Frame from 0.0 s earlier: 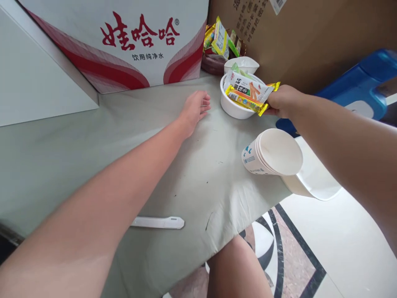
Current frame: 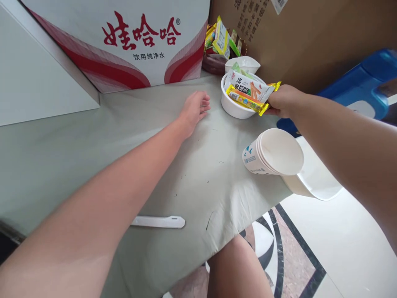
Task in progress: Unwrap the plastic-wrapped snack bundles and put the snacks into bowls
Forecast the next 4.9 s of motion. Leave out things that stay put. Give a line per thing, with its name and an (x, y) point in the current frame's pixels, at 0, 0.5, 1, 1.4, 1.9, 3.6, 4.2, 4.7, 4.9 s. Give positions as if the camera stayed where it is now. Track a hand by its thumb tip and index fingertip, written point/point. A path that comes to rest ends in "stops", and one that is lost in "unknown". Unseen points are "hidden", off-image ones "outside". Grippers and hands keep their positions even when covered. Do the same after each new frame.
paper bowl with blue print and white contents: (243, 65) (247, 67) (238, 64) (232, 59) stops
white plastic bowl of snacks: (244, 94) (248, 101) (245, 96) (233, 89) (239, 82) hidden hidden hidden hidden
left hand: (205, 93)/(207, 100) (241, 127)/(229, 95) (243, 121)/(229, 110) (240, 116)/(227, 107) (238, 108)/(232, 112) unknown
right hand: (260, 97)/(255, 98) (264, 73)/(262, 63) (238, 78)/(240, 64) (228, 73)/(233, 62) (252, 52)/(252, 34) outside outside unknown

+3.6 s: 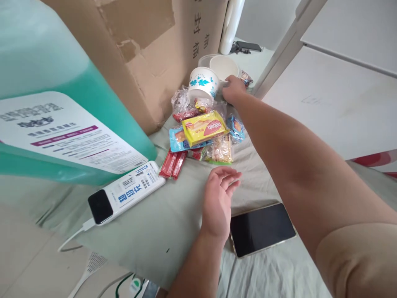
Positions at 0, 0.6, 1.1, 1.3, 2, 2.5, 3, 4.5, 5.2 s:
clear plastic bowl: (214, 66) (233, 66) (244, 41) (251, 108) outside outside outside outside outside
empty paper bowl with blue print: (224, 68) (236, 65) (248, 41) (270, 113) outside (362, 222) outside outside outside
left hand: (216, 173)/(228, 172) (212, 171)/(224, 161) (207, 164)/(220, 152) (205, 166)/(217, 153) (381, 260)/(349, 229) (350, 239)/(336, 221) (379, 268)/(347, 232) (360, 243)/(335, 232) (250, 199)/(254, 220)
right hand: (224, 90)/(222, 87) (233, 83)/(229, 86) (234, 94)/(228, 86) (277, 159)/(274, 157) outside (393, 293)/(380, 273) outside outside (216, 155)/(231, 143)

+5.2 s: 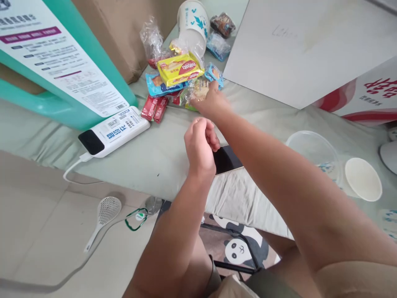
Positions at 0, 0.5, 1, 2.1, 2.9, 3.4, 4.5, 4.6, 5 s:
white utility knife: hidden hidden hidden (366, 199) outside (338, 232) (351, 221) (346, 215) (361, 201)
yellow and green snack packet bundle: (197, 93) (200, 93) (299, 119) (293, 184) (303, 185) (288, 186) (295, 177) (298, 183) (306, 194)
clear plastic wrap: (197, 93) (200, 93) (300, 120) (289, 183) (299, 184) (286, 183) (294, 175) (297, 181) (306, 192)
left hand: (205, 113)/(210, 130) (211, 108)/(217, 133) (252, 123)/(249, 131) (299, 202)/(294, 173) (305, 222)/(296, 176) (278, 203)/(285, 197) (301, 188)/(283, 173) (303, 191)/(291, 170) (313, 199)/(298, 167)
right hand: (189, 103)/(204, 91) (196, 89)/(210, 87) (289, 149)/(329, 122) (356, 198)/(357, 200) outside/(384, 223) (325, 230)/(304, 233) (343, 227)/(327, 220) (347, 223)/(331, 210) (357, 206)/(357, 196)

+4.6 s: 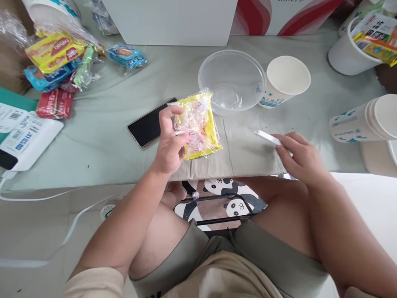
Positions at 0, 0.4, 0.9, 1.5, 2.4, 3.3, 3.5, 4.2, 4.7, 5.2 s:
white utility knife: (272, 139) (298, 121) stops
yellow and green snack packet bundle: (196, 126) (205, 133) (211, 140) (211, 145) (221, 143) (217, 146) (220, 145) (240, 138) (232, 138) (226, 142)
clear plastic wrap: (196, 124) (206, 131) (212, 139) (211, 148) (222, 140) (209, 141) (204, 140) (207, 144) (214, 150) (214, 150)
left hand: (186, 130)/(182, 115) (194, 135)/(186, 109) (201, 131)/(199, 131) (203, 138)/(200, 137) (169, 126)/(168, 131) (184, 116)/(185, 121) (180, 114)/(183, 119) (181, 114)/(177, 109) (213, 137)/(209, 132) (208, 141)/(212, 131)
right hand: (278, 147)/(268, 141) (300, 128)/(299, 117) (214, 162)/(211, 166) (230, 161)/(226, 166) (278, 134)/(270, 126) (224, 155)/(217, 133) (230, 154)/(218, 134) (237, 160)/(240, 123) (229, 158)/(232, 125) (226, 157)/(226, 128)

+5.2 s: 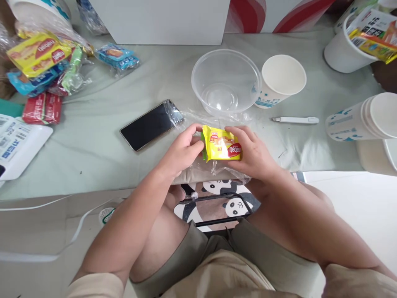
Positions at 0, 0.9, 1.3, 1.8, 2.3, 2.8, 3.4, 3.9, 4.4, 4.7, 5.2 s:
black smartphone: (151, 125) (151, 125) (151, 125) (157, 122) (152, 114) (145, 116) stops
yellow and green snack packet bundle: (222, 144) (288, 93) (222, 89) (225, 91) stops
clear plastic wrap: (211, 153) (227, 143) (210, 143) (210, 143) (210, 143) (222, 142) (222, 145) (223, 139) (225, 132) (206, 132) (244, 133)
left hand: (204, 144)/(208, 134) (196, 157)/(206, 143) (199, 154)/(205, 142) (165, 132)/(160, 109) (159, 128)/(151, 105) (192, 132)/(187, 108) (168, 112)/(198, 135) (178, 112)/(178, 121) (190, 122)/(182, 121) (157, 102)/(156, 111) (209, 160)/(198, 148)
right hand: (222, 160)/(222, 130) (240, 137)/(247, 93) (219, 97)/(223, 58) (221, 158)/(214, 155) (228, 155)/(222, 152) (260, 131)/(260, 133) (260, 125)/(259, 143) (292, 106)/(265, 134) (311, 106)/(284, 111) (243, 144)/(248, 136) (297, 113)/(292, 121)

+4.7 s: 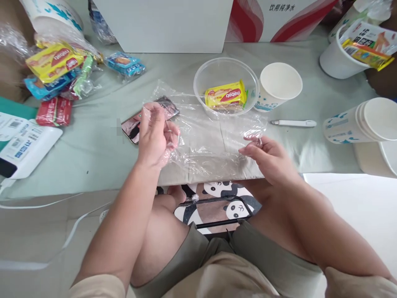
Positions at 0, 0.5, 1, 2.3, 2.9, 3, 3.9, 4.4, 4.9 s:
clear plastic wrap: (208, 134) (243, 135) (241, 127) (223, 126) (212, 156) (209, 153) (230, 139) (220, 144) (207, 160)
left hand: (163, 106)/(162, 114) (210, 161)/(200, 150) (193, 154)/(188, 143) (180, 127)/(171, 102) (201, 139)/(198, 116) (207, 139)/(202, 119) (215, 135)/(215, 140) (208, 143)/(208, 145) (197, 137)/(202, 140)
right hand: (243, 146)/(247, 138) (294, 117)/(289, 124) (293, 113)/(291, 110) (282, 127)/(282, 133) (232, 151)/(236, 129) (215, 156)/(217, 141) (247, 129)/(242, 139) (239, 143)/(241, 143) (227, 167)/(221, 169)

